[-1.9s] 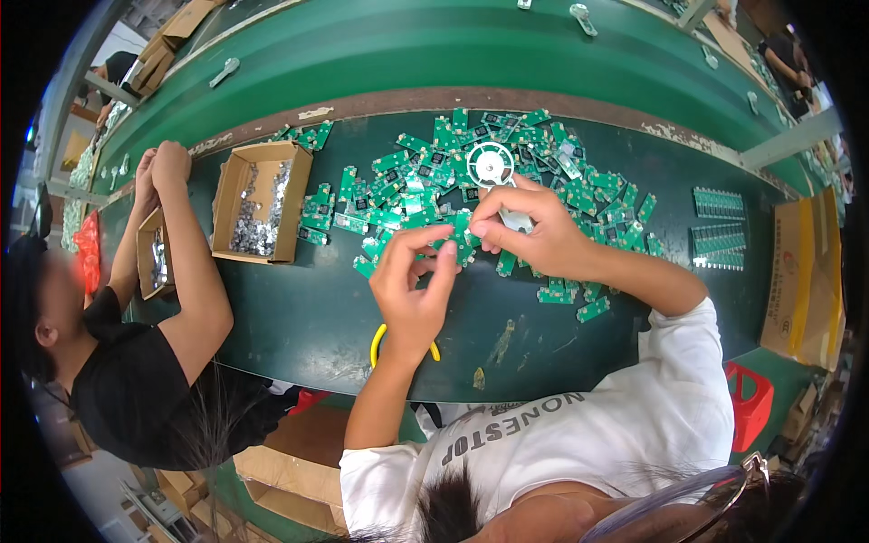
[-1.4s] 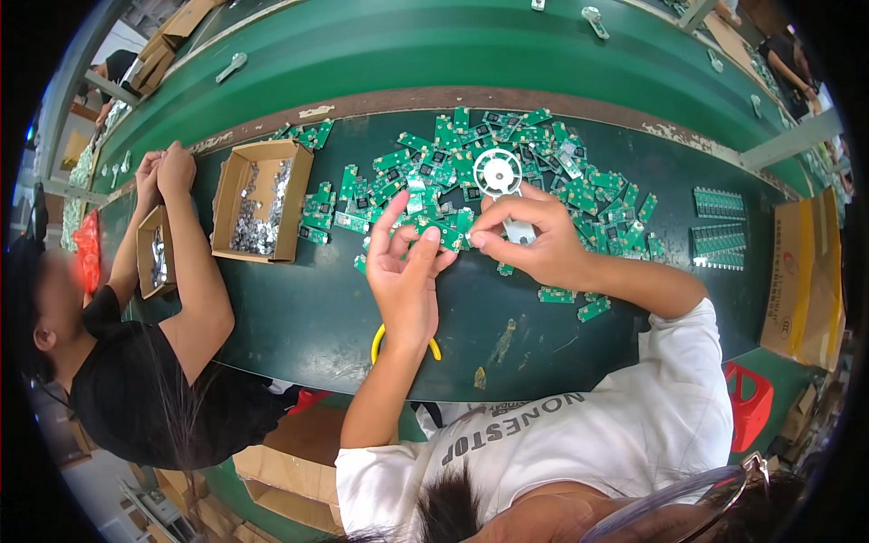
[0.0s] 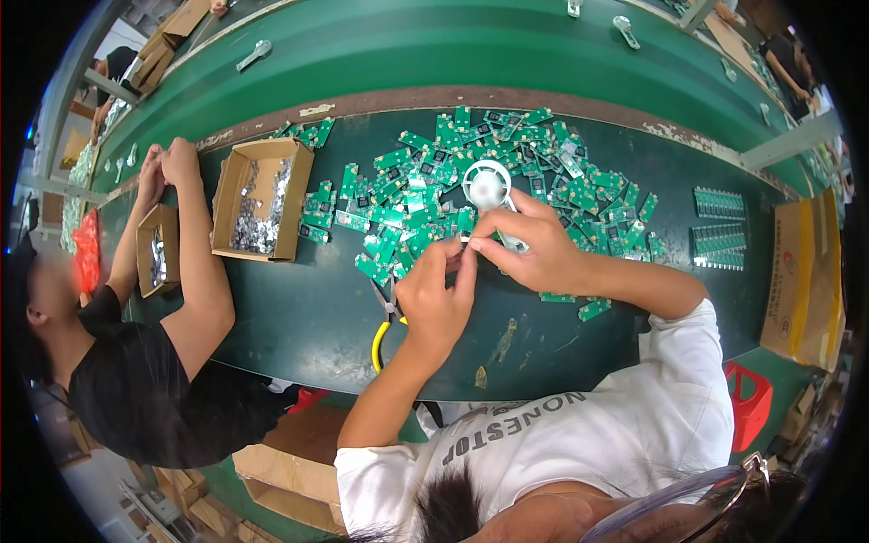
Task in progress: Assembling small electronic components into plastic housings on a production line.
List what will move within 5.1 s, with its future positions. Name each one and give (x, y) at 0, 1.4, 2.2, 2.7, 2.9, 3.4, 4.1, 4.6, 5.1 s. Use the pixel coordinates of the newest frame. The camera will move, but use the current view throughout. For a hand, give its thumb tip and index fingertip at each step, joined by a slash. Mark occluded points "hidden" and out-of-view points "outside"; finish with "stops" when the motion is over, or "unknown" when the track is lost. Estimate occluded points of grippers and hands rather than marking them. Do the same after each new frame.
white plastic fan housing: (496, 201) (483, 201) (469, 198) (482, 223) (479, 224) (478, 221) (480, 225) (477, 229) (452, 229)
small green circuit board: (458, 246) (461, 248) (476, 255) (481, 254) (476, 252) (482, 251) (483, 256) (483, 259) (472, 259)
left hand: (469, 250)/(458, 246) (473, 249)/(465, 250) (467, 241)/(468, 248) (474, 243)/(471, 252) (470, 240)/(466, 250) (478, 240)/(472, 248) (484, 247)/(472, 249) (487, 246)/(471, 216) (469, 237)/(435, 222)
right hand: (479, 246)/(482, 242) (475, 246)/(485, 244) (486, 226)/(450, 209) (497, 226)/(490, 223) (494, 231)/(488, 225) (495, 232)/(494, 221) (496, 232)/(496, 223) (493, 235)/(486, 225) (488, 252)/(453, 193)

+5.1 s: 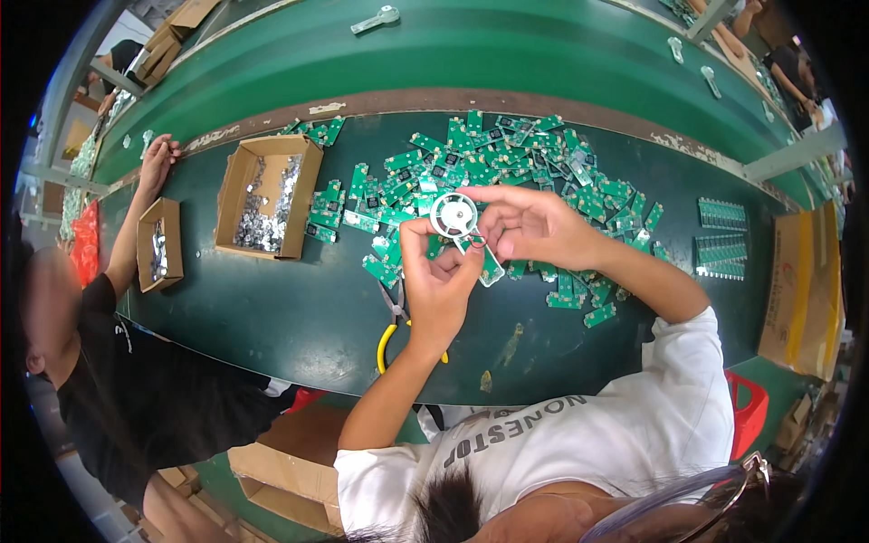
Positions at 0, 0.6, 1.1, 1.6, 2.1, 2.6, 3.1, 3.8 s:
white plastic fan housing: (464, 233) (498, 13) outside stops
white plastic fan housing: (375, 19) (375, 19) (375, 19) (505, 39) (524, 199) (539, 213) (542, 202) (541, 194)
small green circuit board: (485, 263) (511, 25) (604, 24) stops
left hand: (477, 241)/(444, 226) (471, 246)/(475, 214) (440, 236)/(423, 222) (459, 238)/(454, 212) (503, 239)/(487, 218) (515, 248)/(508, 242) (495, 261)/(494, 236) (472, 250)/(480, 251)
right hand: (497, 257)/(462, 197) (513, 19)/(515, 18) (420, 22)/outside (540, 60)/(522, 24) (545, 189)/(526, 144) (540, 226)/(519, 213) (516, 251)/(514, 239) (509, 235)/(511, 231)

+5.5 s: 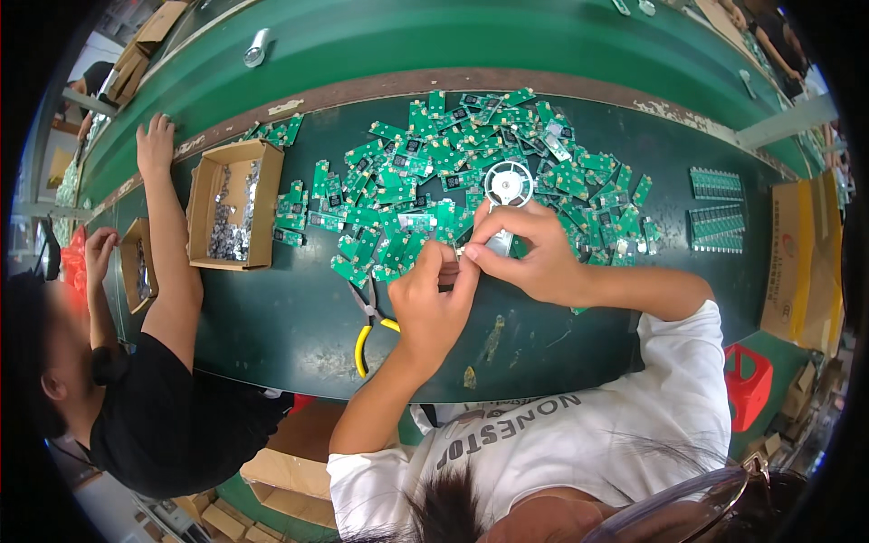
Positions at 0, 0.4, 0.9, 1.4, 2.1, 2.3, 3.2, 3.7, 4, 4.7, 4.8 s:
white plastic fan housing: (505, 202) (503, 201) (491, 199) (497, 200) (496, 193) (473, 200) (481, 231) (483, 230) (484, 232) (462, 225) (467, 211)
small green circuit board: (452, 261) (454, 262) (457, 260) (454, 256) (465, 256) (457, 269) (481, 270) (485, 267) (490, 268) (481, 261) (485, 242)
left hand: (469, 253)/(451, 267) (469, 252)/(454, 265) (469, 255)/(457, 263) (468, 257)/(457, 257) (463, 252)/(472, 242) (458, 263)/(476, 236) (477, 259)/(476, 258) (485, 262)/(479, 266) (494, 267)/(484, 272) (486, 256)/(445, 229) (496, 268)/(438, 208)
right hand: (473, 255)/(480, 248) (473, 255)/(480, 248) (469, 256)/(477, 252) (470, 254)/(476, 250) (479, 236)/(453, 215) (474, 248)/(442, 230) (503, 251)/(496, 246) (499, 251)/(495, 240) (500, 261)/(495, 250) (481, 254)/(455, 190) (482, 215)/(454, 156)

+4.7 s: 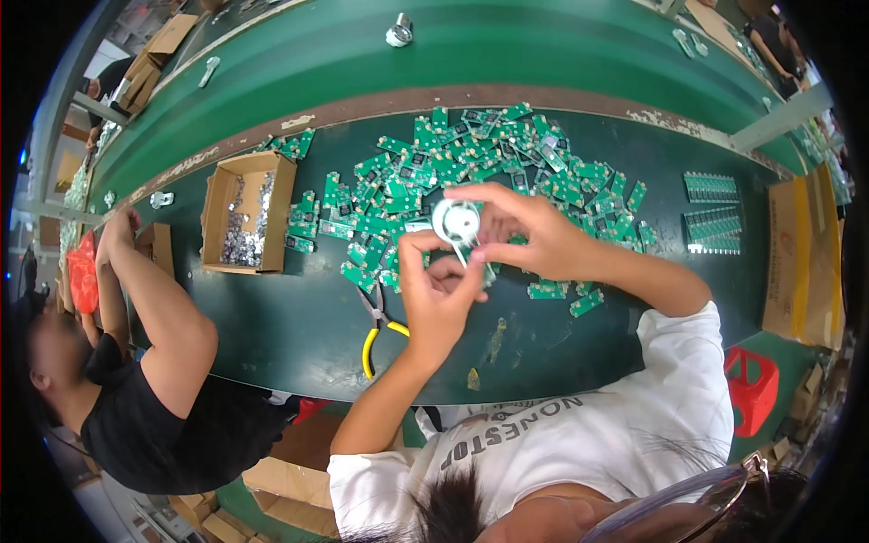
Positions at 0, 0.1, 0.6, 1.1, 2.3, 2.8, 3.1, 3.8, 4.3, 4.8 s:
white plastic fan housing: (463, 235) (469, 221) (544, 82) (580, 15) stops
white plastic fan housing: (399, 30) (399, 30) (399, 30) outside (494, 226) (506, 214) (508, 210) (507, 223) (518, 220) (507, 231)
small green circuit board: (482, 269) (486, 251) (551, 99) (578, 22) stops
left hand: (486, 262)/(447, 238) (495, 272)/(440, 217) (418, 254)/(415, 238) (424, 247)/(422, 236) (472, 264)/(465, 256) (459, 260)/(451, 251) (476, 263)/(467, 250) (440, 253)/(431, 249) (388, 232)/(380, 216) (405, 234)/(399, 218)
right hand: (481, 259)/(456, 199) (481, 223)/(455, 169) (481, 12)/outside (428, 12)/outside (494, 241)/(474, 197) (494, 252)/(469, 245) (489, 248)/(476, 239) (457, 261)/(459, 254) (456, 250)/(456, 247) (451, 251)/(450, 252)

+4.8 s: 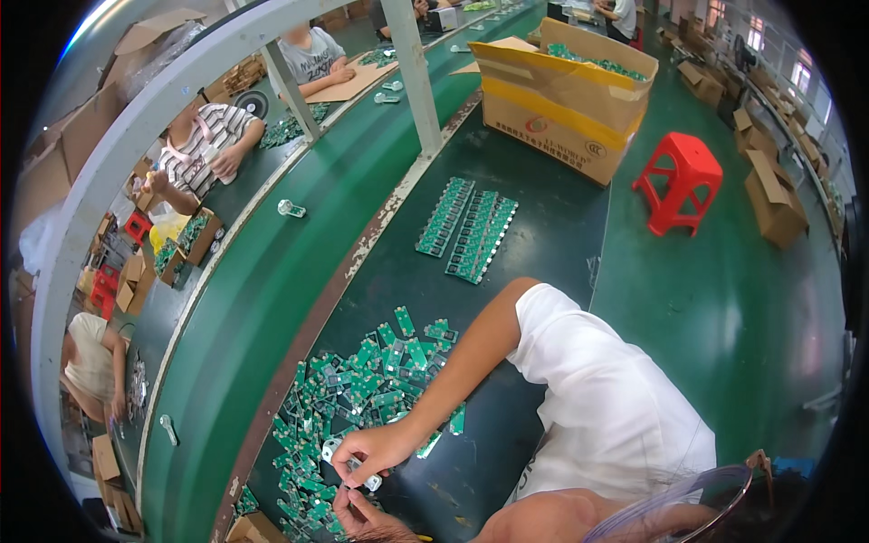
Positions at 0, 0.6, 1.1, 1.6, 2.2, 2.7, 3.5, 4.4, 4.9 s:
white plastic fan housing: (348, 460) (336, 459) (353, 439) (352, 444) (357, 446) (355, 447) (354, 449) (346, 449) (353, 456)
small green circuit board: hidden hidden hidden (367, 479) (375, 483) hidden hidden (383, 482) (390, 486)
left hand: (340, 490)/(330, 484) (364, 482)/(363, 482) (375, 468)/(364, 470) (374, 475)/(369, 483) (381, 475)/(376, 486) (382, 474)/(377, 482) (384, 474)/(377, 482) (370, 477)/(373, 486) (380, 478)/(377, 482)
right hand: (351, 488)/(357, 484) (361, 484)/(360, 477) (368, 460)/(368, 457) (369, 472)/(366, 470) (375, 474)/(375, 470) (374, 475)/(377, 470) (371, 474)/(379, 468) (367, 467)/(347, 477) (375, 466)/(342, 484)

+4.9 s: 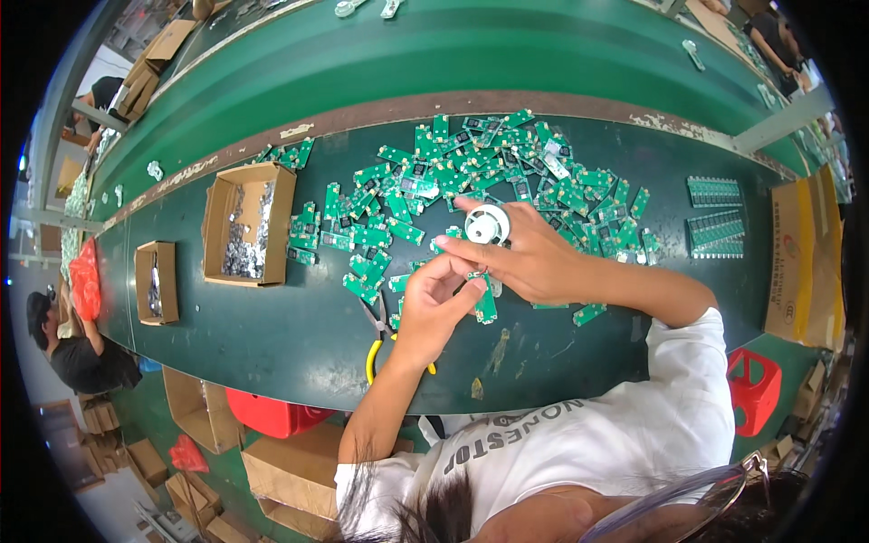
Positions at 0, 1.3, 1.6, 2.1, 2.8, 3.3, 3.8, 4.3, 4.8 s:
white plastic fan housing: (487, 236) (484, 251) (491, 249) (488, 256) (494, 267) (475, 269) (460, 267) (428, 53) (514, 0)
small green circuit board: (482, 300) (485, 281) (493, 281) (499, 286) (502, 303) (490, 306) (475, 296) (423, 66) (513, 7)
left hand: (484, 282)/(476, 282) (472, 265)/(475, 271) (477, 267)/(479, 271) (483, 270)/(480, 277) (453, 265)/(438, 236) (437, 254)/(423, 232) (431, 254)/(397, 219) (462, 281)/(453, 250) (494, 296)/(504, 281)
right hand: (487, 265)/(445, 247) (496, 263)/(489, 257) (499, 260)/(488, 253) (496, 262)/(488, 258) (475, 276)/(478, 264) (471, 282)/(475, 270) (456, 272)/(431, 223) (413, 67)/(409, 56) (498, 3)/outside

